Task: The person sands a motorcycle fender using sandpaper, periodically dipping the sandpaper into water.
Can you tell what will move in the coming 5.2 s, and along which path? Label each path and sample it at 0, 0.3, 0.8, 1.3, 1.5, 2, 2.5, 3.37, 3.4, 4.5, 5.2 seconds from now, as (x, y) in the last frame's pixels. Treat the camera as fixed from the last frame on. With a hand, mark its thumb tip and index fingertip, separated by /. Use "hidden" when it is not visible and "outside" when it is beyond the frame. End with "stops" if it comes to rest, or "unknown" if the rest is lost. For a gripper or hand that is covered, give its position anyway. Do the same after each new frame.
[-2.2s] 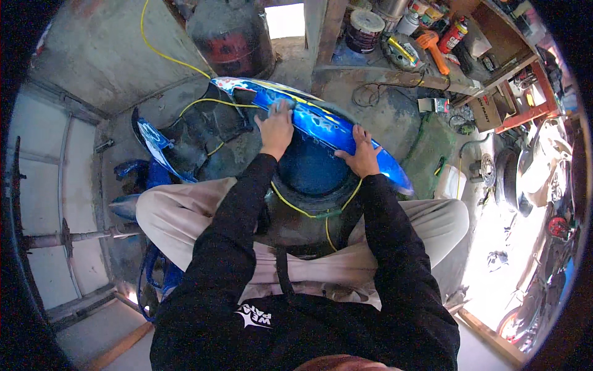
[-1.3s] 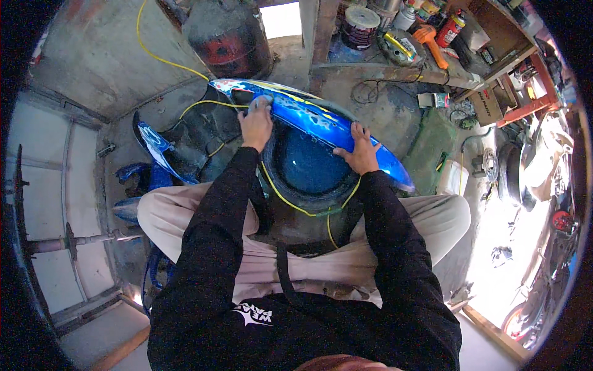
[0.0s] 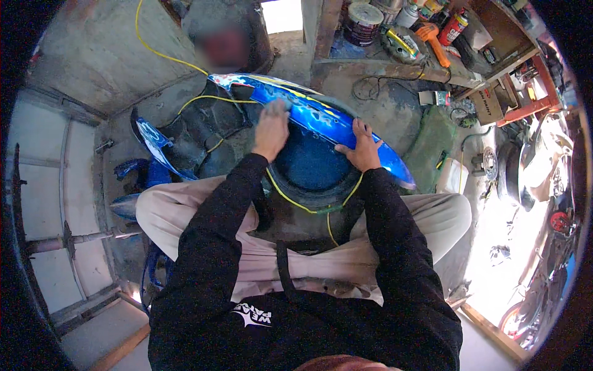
small gray piece of sandpaper: (280, 106) (299, 113) (279, 102) (282, 104) (322, 130) (326, 130) (305, 114) (290, 107) (284, 103) (323, 133) (287, 101)
left hand: (293, 117)/(292, 106) (306, 127)/(309, 114) (293, 115)/(293, 103) (298, 117)/(297, 105) (311, 129)/(313, 114) (321, 133)/(326, 122) (311, 125)/(313, 113) (309, 128)/(307, 111) (303, 122)/(300, 106) (316, 133)/(319, 120) (301, 115)/(299, 102)

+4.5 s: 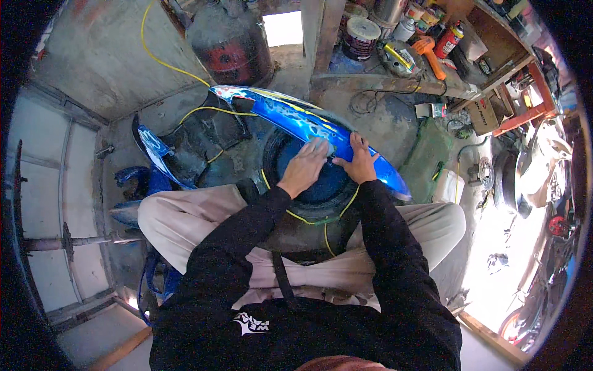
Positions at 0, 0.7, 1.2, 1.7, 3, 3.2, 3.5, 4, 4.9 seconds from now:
small gray piece of sandpaper: (321, 147) (286, 115) (294, 126) (313, 146) (283, 124) (310, 143) (304, 136) (272, 118) (303, 148)
left hand: (314, 146)/(317, 134) (300, 129)/(298, 116) (300, 137)/(301, 124) (305, 148)/(310, 135) (294, 135)/(298, 124) (304, 147)/(309, 137) (298, 137)/(302, 128) (283, 125)/(286, 119) (305, 136)/(306, 143)

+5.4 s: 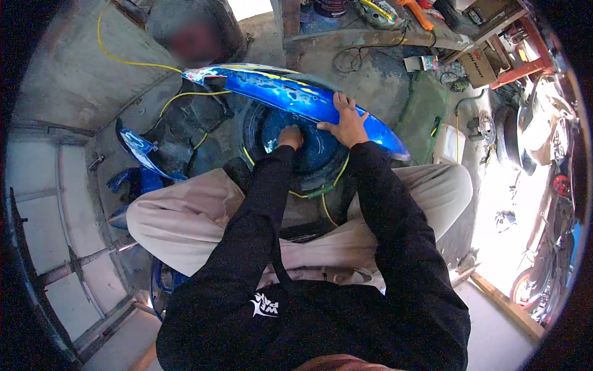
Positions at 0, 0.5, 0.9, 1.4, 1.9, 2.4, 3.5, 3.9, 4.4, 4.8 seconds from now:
small gray piece of sandpaper: (288, 132) (292, 143) (287, 135) (266, 70) (237, 63) (310, 110) (252, 87) (229, 88) (230, 90) (223, 91)
left hand: (299, 136)/(297, 130) (300, 142)/(305, 139) (289, 127)/(296, 124) (262, 73)/(272, 66) (238, 62)/(248, 54) (306, 122)/(319, 110) (266, 95)/(264, 84) (241, 93)/(240, 83) (239, 95)/(238, 85) (228, 94)/(228, 85)

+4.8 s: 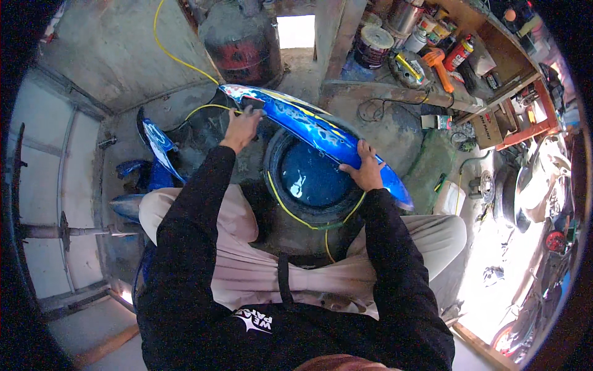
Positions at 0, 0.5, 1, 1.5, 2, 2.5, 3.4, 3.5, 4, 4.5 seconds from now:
small gray piece of sandpaper: (257, 113) (287, 124) (318, 153) (310, 148) (297, 135) (303, 134) (309, 139) (286, 120) (300, 132) (317, 148)
left hand: (261, 118)/(262, 110) (302, 132)/(299, 126) (305, 151)/(317, 145) (300, 147)/(309, 142) (287, 135)/(296, 128) (301, 138)/(307, 133) (307, 145)/(313, 139) (296, 134)/(300, 126) (306, 143)/(309, 136) (313, 149)/(313, 144)

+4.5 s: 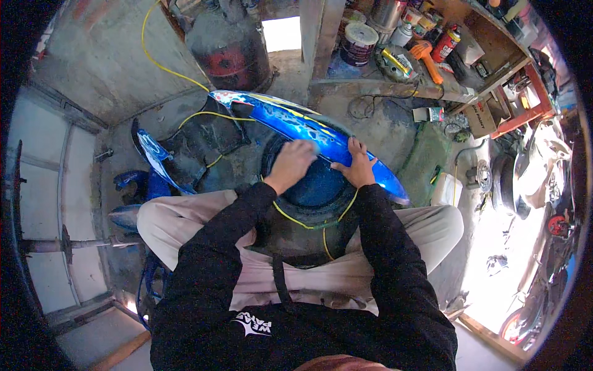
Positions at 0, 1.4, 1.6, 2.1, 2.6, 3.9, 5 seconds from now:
small gray piece of sandpaper: (309, 148) (322, 149) (292, 124) (297, 125) (303, 122) (309, 128) (308, 132)
left hand: (304, 149)/(304, 144) (320, 153)/(320, 143) (298, 130)/(298, 121) (302, 132)/(302, 123) (308, 129)/(309, 120) (311, 133)/(307, 123) (310, 138)/(310, 127)

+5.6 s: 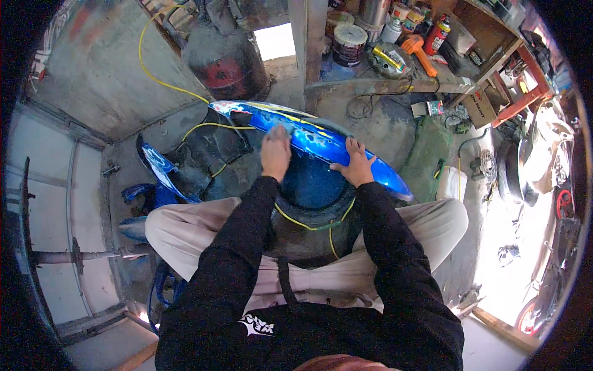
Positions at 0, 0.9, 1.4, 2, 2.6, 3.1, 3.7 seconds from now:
small gray piece of sandpaper: (281, 132) (276, 127) (278, 131) (266, 122) (298, 131) (316, 134) (323, 147)
left hand: (296, 139)/(292, 130) (285, 136)/(281, 127) (273, 134)/(276, 124) (279, 133)/(279, 124) (302, 141)/(301, 130) (320, 142)/(320, 131) (319, 153)/(321, 141)

